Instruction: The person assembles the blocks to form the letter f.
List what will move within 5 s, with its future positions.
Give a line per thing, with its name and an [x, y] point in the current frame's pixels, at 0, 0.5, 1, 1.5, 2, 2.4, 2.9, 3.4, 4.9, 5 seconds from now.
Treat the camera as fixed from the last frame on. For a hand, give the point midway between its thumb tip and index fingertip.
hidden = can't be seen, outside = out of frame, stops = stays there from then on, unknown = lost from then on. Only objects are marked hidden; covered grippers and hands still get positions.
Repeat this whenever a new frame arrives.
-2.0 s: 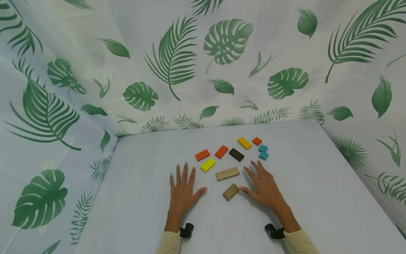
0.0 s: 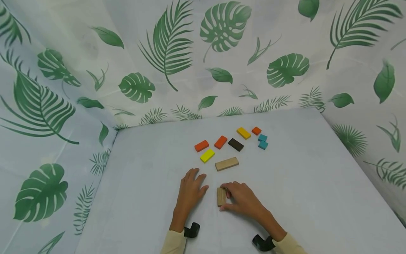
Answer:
long wooden block: [226, 164] [226, 164] [226, 164] [226, 164] [226, 164] [227, 165] [228, 168] [226, 169] [220, 176] [220, 176]
left hand: [214, 180] [214, 181] [216, 184] [227, 196] [230, 198] stops
right hand: [227, 197] [227, 198] [227, 198] [232, 185] [238, 163] [233, 165] [231, 167] [231, 166] [228, 175] [227, 174]

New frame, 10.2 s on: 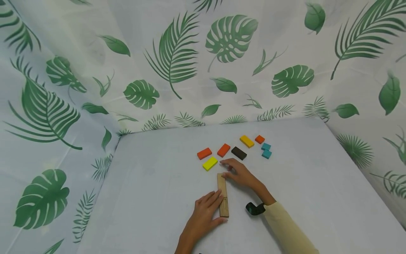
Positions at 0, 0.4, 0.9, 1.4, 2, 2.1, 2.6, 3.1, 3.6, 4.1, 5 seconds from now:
bright yellow block: [210, 164] [209, 164] [223, 162] [221, 164] stops
right hand: [228, 168] [217, 164] [226, 161] [227, 161] [225, 164] [225, 164] [227, 165] [228, 165] stops

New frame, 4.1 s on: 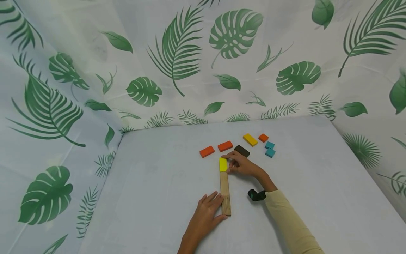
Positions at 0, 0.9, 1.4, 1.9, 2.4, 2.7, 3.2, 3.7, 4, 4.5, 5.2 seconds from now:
red-orange rectangular block: [225, 146] [225, 146] [225, 146] [228, 149] [235, 158] stops
dark brown block: [242, 150] [242, 150] [248, 143] stops
right hand: [231, 163] [232, 161] [239, 149] [233, 150] [240, 159] stops

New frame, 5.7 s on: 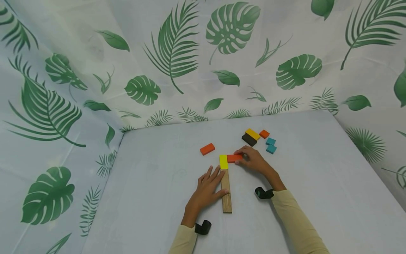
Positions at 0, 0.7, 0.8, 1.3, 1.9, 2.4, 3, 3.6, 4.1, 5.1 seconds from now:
red-orange rectangular block: [207, 149] [207, 149] [207, 149] [207, 149] [207, 149] [208, 149] [209, 156] [212, 159] stops
right hand: [241, 158] [242, 158] [242, 158] [242, 158] [244, 156] [233, 172] unknown

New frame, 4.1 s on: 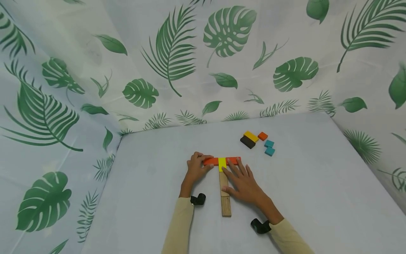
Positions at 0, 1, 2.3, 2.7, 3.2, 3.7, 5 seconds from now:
dark brown block: [247, 142] [247, 142] [247, 142] [247, 142] [247, 142] [246, 141] [230, 145]
left hand: [220, 160] [217, 160] [217, 160] [217, 162] [222, 168] [225, 172] [227, 173]

